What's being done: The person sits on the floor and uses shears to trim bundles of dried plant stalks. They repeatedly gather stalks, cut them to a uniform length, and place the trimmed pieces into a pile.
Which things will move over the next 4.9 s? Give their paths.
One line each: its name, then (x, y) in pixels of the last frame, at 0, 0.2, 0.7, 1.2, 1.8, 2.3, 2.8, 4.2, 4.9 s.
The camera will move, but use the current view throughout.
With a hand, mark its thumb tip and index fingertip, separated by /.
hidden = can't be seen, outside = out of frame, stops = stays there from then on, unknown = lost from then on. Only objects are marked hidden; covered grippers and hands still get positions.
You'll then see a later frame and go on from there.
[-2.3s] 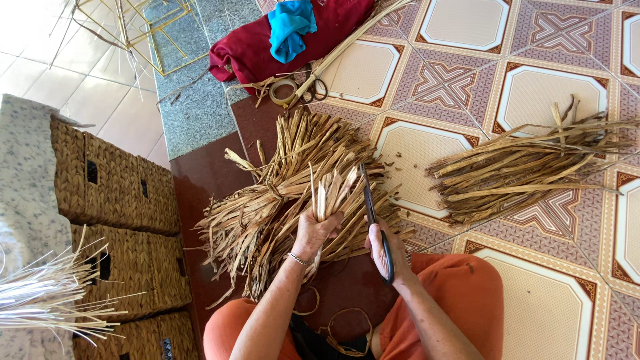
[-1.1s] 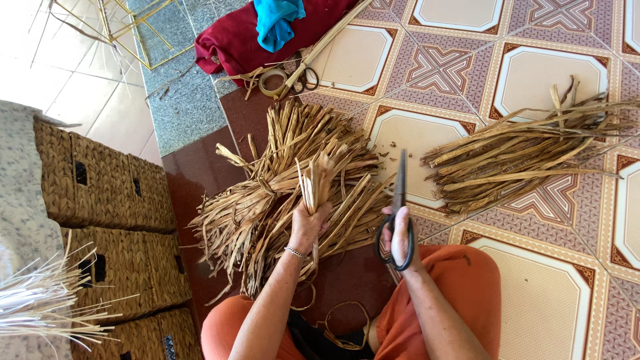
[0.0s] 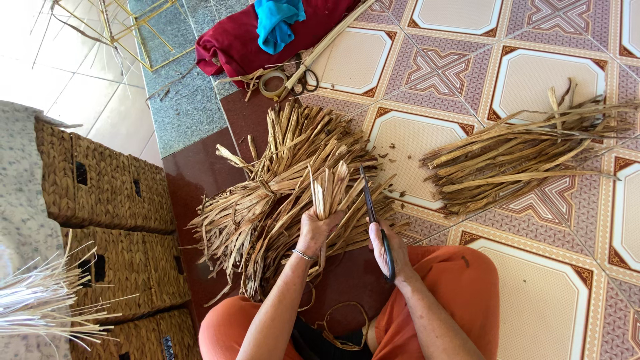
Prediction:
large black-handled shears: (374, 220) (374, 221) (391, 213) (401, 215) (374, 222) (381, 219) (414, 212) (373, 230) (323, 250)
bundle of dried stalks: (324, 208) (330, 212) (328, 210) (339, 203) (327, 211) (333, 213) (352, 206) (331, 212) (253, 218)
left hand: (341, 213)/(339, 211) (345, 217)/(345, 216) (343, 215)/(342, 212) (351, 208)/(342, 207) (344, 212)/(343, 212) (347, 213)/(348, 213) (359, 216)/(352, 217) (343, 212)/(343, 217) (269, 213)/(273, 212)
right hand: (375, 226)/(369, 221) (376, 226)/(368, 224) (399, 218)/(378, 218) (405, 215)/(388, 216) (377, 226)/(369, 222) (388, 225)/(371, 226) (419, 214)/(399, 212) (368, 232)/(369, 228) (326, 264)/(316, 237)

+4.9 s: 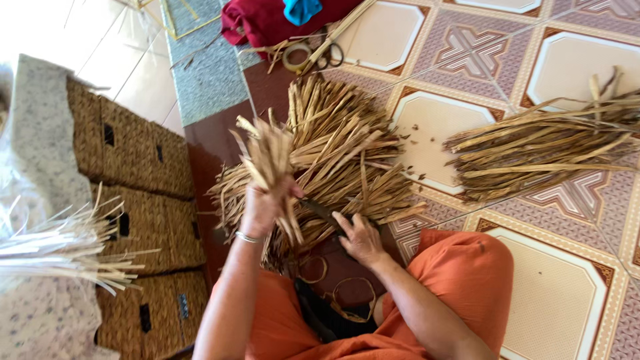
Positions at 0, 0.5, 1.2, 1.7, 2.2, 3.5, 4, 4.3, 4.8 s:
large black-handled shears: (338, 222) (333, 224) (346, 235) (346, 235) (346, 235) (361, 255) (375, 296) (385, 329) (367, 337)
bundle of dried stalks: (274, 180) (25, 179) (316, 218) (368, 190) (159, 111) (151, 200) (99, 271) (61, 311) (69, 346)
left hand: (290, 176)/(294, 176) (30, 134)/(50, 136) (348, 235)/(340, 216) (343, 204)/(342, 188) (192, 97)/(202, 99) (130, 180)/(154, 187) (82, 268)/(112, 260) (32, 314)/(68, 308) (34, 356)/(74, 357)
right hand: (339, 236)/(332, 208) (336, 239)/(323, 213) (353, 211)/(332, 185) (399, 170)/(404, 174) (347, 229)/(347, 228) (392, 268)/(348, 245) (387, 307)/(362, 293) (400, 350)/(370, 313) outside/(353, 317)

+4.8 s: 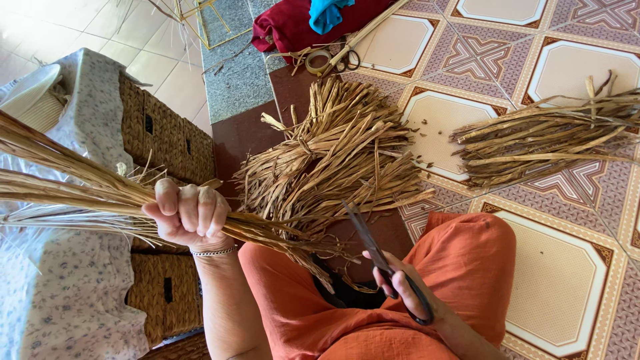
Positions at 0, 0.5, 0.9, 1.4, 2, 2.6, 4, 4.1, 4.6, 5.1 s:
large black-handled shears: (380, 260) (372, 259) (378, 251) (392, 245) (395, 222) (385, 234) (364, 223) stops
bundle of dried stalks: (165, 206) (183, 199) (201, 185) (207, 181) (234, 162) (226, 149) (316, 181) (320, 181) (383, 166) (616, 125)
left hand: (143, 207)/(168, 214) (170, 199)/(193, 207) (193, 174)/(212, 181) (201, 170)/(219, 175) (221, 139)/(234, 146) (205, 134)/(220, 137) (336, 179)/(339, 175) (341, 181)/(343, 178) (373, 146)/(403, 128) (400, 185)/(408, 147)
right hand: (400, 274)/(368, 251) (388, 268)/(360, 251) (387, 257)/(365, 249) (402, 244)/(374, 241) (377, 225)/(385, 223) (387, 244)/(372, 229) (358, 224)/(363, 210) (356, 218)/(370, 191) (393, 186)/(393, 170) (567, 131)/(576, 133)

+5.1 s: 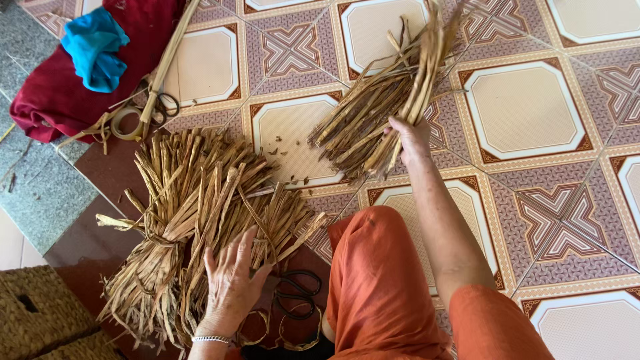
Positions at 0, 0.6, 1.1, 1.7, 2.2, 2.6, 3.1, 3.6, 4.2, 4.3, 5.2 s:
large black-handled shears: (280, 285) (280, 285) (267, 286) (287, 227) (289, 215) (268, 238) (248, 254) (244, 262) stops
bundle of dried stalks: (420, 95) (396, 120) hidden hidden hidden hidden hidden hidden hidden hidden hidden
bundle of dried stalks: hidden hidden (229, 273) (228, 279) (251, 281) (164, 259) (110, 293) (132, 275) (180, 271) stops
thin bunch of dried stalks: hidden hidden hidden hidden hidden hidden hidden (222, 339) (238, 274) (226, 294) (163, 355)
left hand: (269, 264)/(251, 222) (250, 280)/(242, 257) (204, 295)/(202, 288) (264, 288)/(226, 269) (263, 283)/(255, 282) (175, 277)/(171, 276) (140, 296)/(129, 287) (147, 298)/(132, 292) (220, 283)/(243, 276) (211, 286)/(228, 277) (98, 326)/(109, 314)
right hand: (388, 116)/(396, 113) (373, 134)/(408, 119) (280, 306)/(275, 291) (277, 253)/(287, 231) (284, 237)/(297, 218) (272, 251)/(280, 232) (272, 274)/(267, 257) (238, 329)/(236, 327) (260, 294)/(247, 291) (245, 312)/(233, 310) outside

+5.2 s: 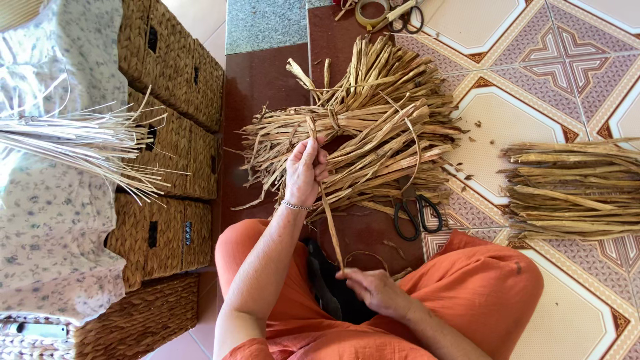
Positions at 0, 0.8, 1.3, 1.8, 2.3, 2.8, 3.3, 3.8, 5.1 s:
large black-handled shears: (410, 192) (410, 192) (415, 196) (413, 196) (433, 206) (465, 198) (472, 197) (465, 200) (382, 220)
thin bunch of dried stalks: (325, 200) (389, 206) (345, 187) (411, 148) (355, 180) (364, 204) (366, 190) (382, 165) (277, 4)
left hand: (312, 141)/(322, 141) (381, 213)/(382, 210) (368, 170)/(370, 173) (428, 145)/(418, 147) (357, 200)/(359, 199) (367, 209)/(356, 210) (370, 192)/(372, 196) (393, 155)/(388, 162) outside
right hand: (346, 284)/(338, 274) (406, 199)/(406, 204) (411, 218)/(421, 204) (413, 221)/(424, 202) (425, 207)/(429, 205) (451, 203)/(455, 197) (456, 202)/(460, 195) (452, 204)/(453, 199) (371, 247)/(393, 206)

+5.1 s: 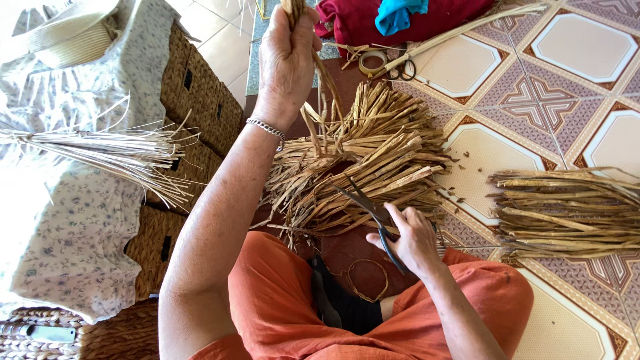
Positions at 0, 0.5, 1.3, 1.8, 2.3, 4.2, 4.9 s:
large black-handled shears: (378, 216) (374, 192) (368, 187) (395, 225) (384, 204) (493, 200) (435, 204)
thin bunch of dried stalks: (304, 40) (307, 16) (311, 8) (278, 16) (292, 83) (396, 180) (403, 190)
left hand: (309, 16)/(314, 19) outside outside outside (292, 62)/(304, 66) (400, 185)/(395, 183) (405, 187)/(407, 182)
right hand: (368, 239)/(387, 204) (364, 212)/(385, 184) (362, 203)/(377, 197) (407, 233)/(383, 228) (397, 207)/(376, 205) (489, 205)/(479, 198) (445, 214)/(426, 207)

